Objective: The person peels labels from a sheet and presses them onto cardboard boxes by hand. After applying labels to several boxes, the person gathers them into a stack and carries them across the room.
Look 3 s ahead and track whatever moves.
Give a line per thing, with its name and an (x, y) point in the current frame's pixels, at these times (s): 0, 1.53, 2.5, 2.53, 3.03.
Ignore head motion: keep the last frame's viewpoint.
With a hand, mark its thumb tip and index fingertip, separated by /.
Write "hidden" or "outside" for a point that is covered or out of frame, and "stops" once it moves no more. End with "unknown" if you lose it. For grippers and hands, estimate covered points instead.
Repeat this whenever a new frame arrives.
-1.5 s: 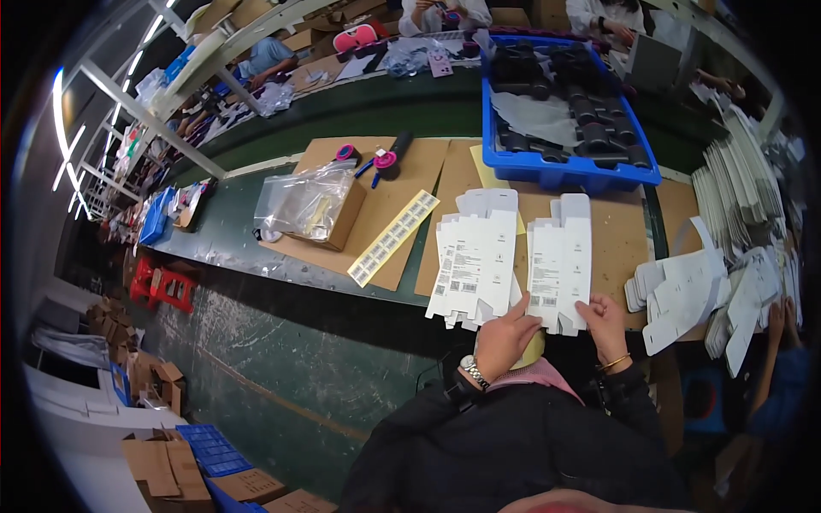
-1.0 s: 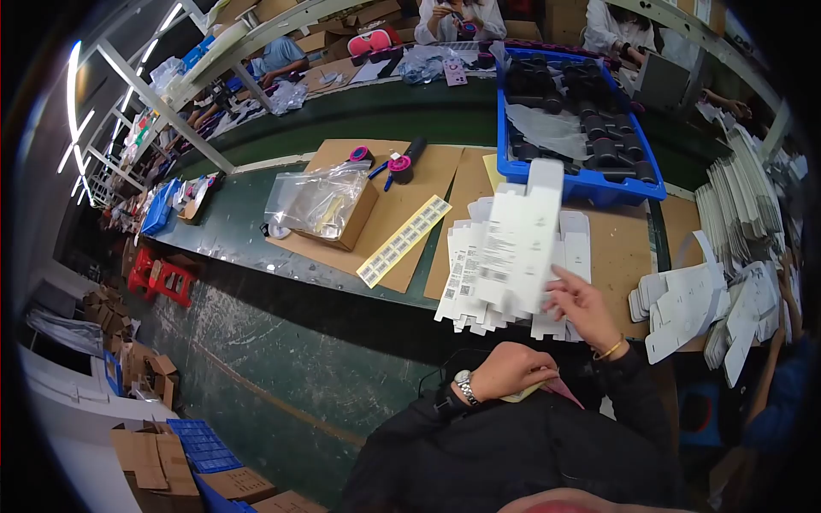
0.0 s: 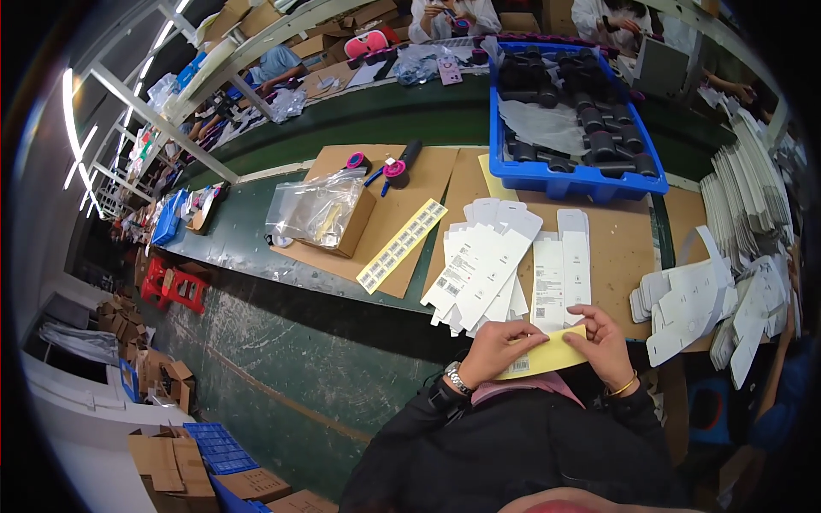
yellow label sheet: (544, 355) (543, 337) (547, 332) (547, 329) (554, 346)
left hand: (539, 340)/(537, 336) (539, 334)/(541, 320) (538, 326)/(537, 319) (537, 326)/(535, 321) (539, 348)/(537, 339)
right hand: (564, 341)/(568, 310) (554, 350)/(558, 336) (551, 355)/(555, 350) (551, 356)/(556, 350) (562, 307)/(565, 305)

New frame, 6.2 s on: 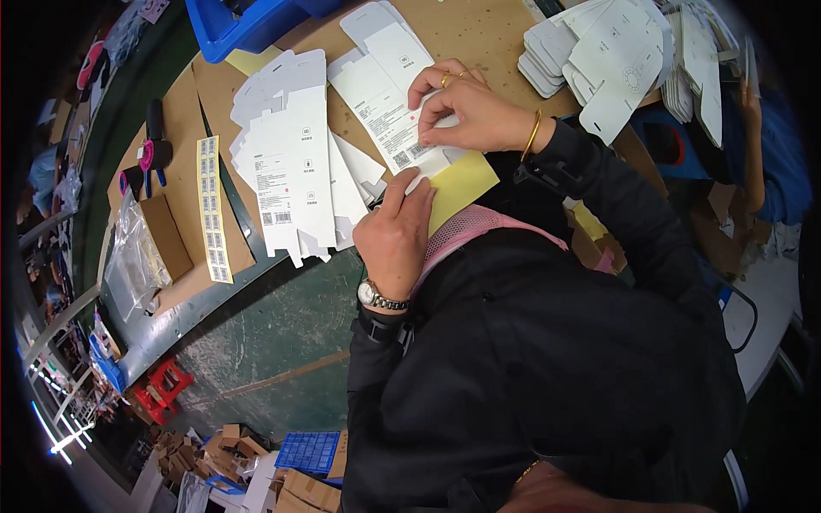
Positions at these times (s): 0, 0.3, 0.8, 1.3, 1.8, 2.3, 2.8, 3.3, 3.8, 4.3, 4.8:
flat white cardboard box: (390, 92) (390, 92) (390, 92) (390, 92) (390, 92) (404, 95) (284, 102) (268, 142) stops
yellow label sheet: (458, 186) (458, 186) (459, 185) (457, 186) (459, 194) (449, 199) (445, 270) (311, 314) (321, 295) (310, 294) (522, 215)
left hand: (429, 195)/(424, 184) (430, 194)/(423, 184) (430, 193)/(424, 184) (429, 193)/(424, 184) (430, 193)/(424, 185) (419, 191)/(412, 185) (430, 258)/(423, 246) (276, 320)/(267, 307) (287, 292)/(278, 279) (272, 289)/(263, 269) (498, 200)/(493, 167)

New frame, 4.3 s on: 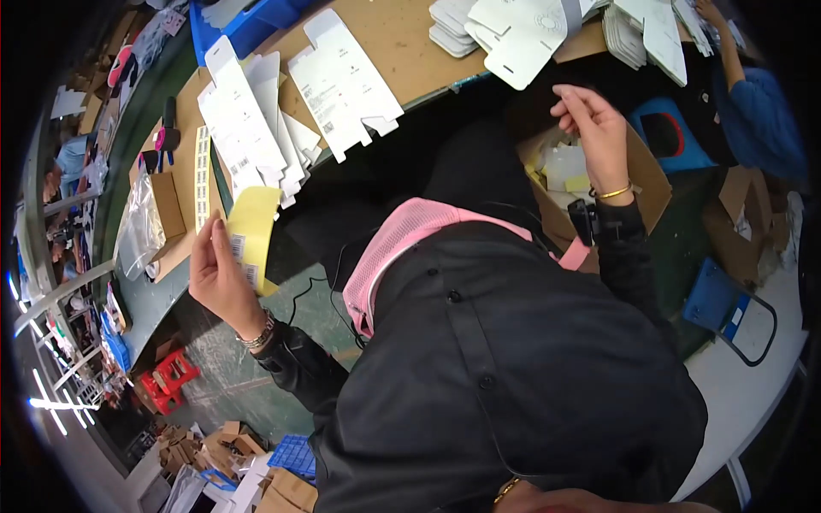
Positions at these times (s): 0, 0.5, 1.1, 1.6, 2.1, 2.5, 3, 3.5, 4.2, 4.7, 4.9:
flat white cardboard box: (239, 126) (239, 126) (239, 126) (240, 120) (221, 125) hidden hidden hidden hidden hidden hidden
yellow label sheet: (250, 237) (415, 156) (502, 39) (302, 137) (289, 142) (276, 165) (281, 36) (316, 11) outside (288, 85) (301, 82)
stack of flat white boxes: (254, 131) (254, 131) (254, 131) (258, 132) (236, 137) (207, 146) (191, 157) outside hidden (719, 32) (716, 52)
left hand: (219, 225)/(217, 211) (376, 135)/(370, 110) (270, 103)/(242, 100) (254, 141)/(246, 162) (238, 161)/(237, 156) (252, 172)/(238, 163) (226, 159)/(230, 120) (335, 27)/(346, 13) outside (263, 68)/(263, 53) (277, 65)/(277, 51)
right hand: (568, 93)/(554, 88) (446, 147)/(431, 156) (500, 30)/(483, 27) (276, 122)/(284, 130) (271, 134)/(277, 140) (246, 156)/(240, 148) (286, 37)/(289, 47) outside (656, 36)/(657, 18) (738, 70)/(723, 56) (729, 85)/(718, 75)

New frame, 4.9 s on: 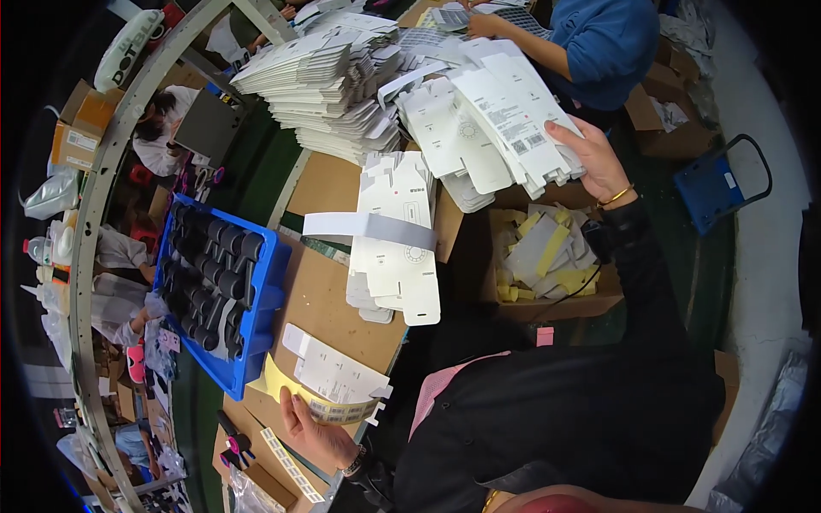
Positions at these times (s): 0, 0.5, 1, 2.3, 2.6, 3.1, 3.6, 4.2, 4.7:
yellow label sheet: (314, 401) (309, 420) (323, 453) (378, 348) (364, 407) (319, 430) (266, 453) (283, 407) (229, 489)
stack of flat white boxes: (517, 115) (508, 71) (496, 43) hidden hidden hidden hidden hidden hidden
thick bundle of flat white boxes: (395, 236) (395, 236) (395, 236) (388, 258) (359, 304) (395, 378) (293, 379) (322, 298) (264, 473)
white paper band loop: (372, 226) (372, 226) (372, 226) (351, 249) (323, 272) (543, 161) hidden hidden hidden
left hand: (293, 403)/(284, 388) (290, 420)/(281, 406) (302, 446)/(286, 435) (371, 280)/(367, 277) (354, 334)/(336, 305) (377, 433)/(353, 376) (340, 442)/(269, 428) (303, 406)/(275, 391) (263, 493)/(250, 481)
right hand: (550, 122)/(538, 116) (540, 78)/(530, 76) (514, 42)/(507, 42) (399, 270)/(391, 257) (382, 241)/(368, 222) (569, 182)/(578, 149) (359, 423)/(310, 380) (351, 344)/(331, 302) (266, 505)/(250, 466)

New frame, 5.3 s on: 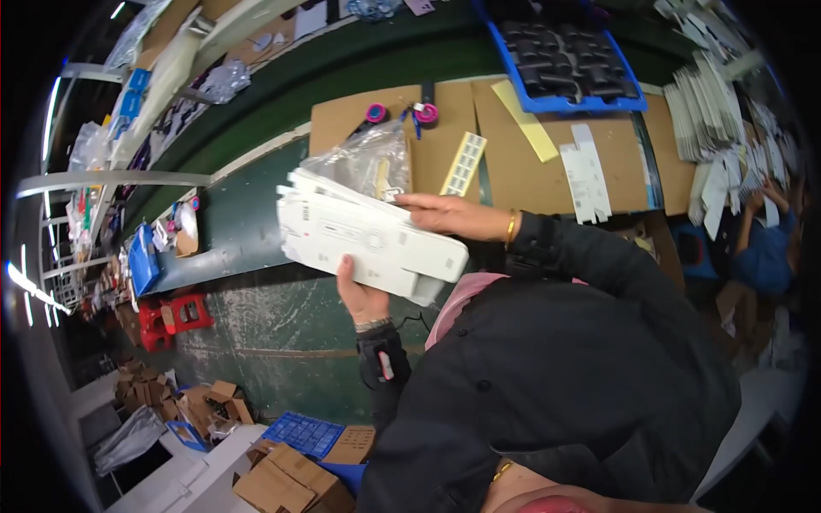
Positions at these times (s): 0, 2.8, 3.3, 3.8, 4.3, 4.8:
right hand: (412, 229)/(395, 201) (486, 410)/(498, 402) (592, 447)/(598, 442) (642, 463)/(639, 462) (710, 405)/(707, 407) (746, 375)/(742, 381)

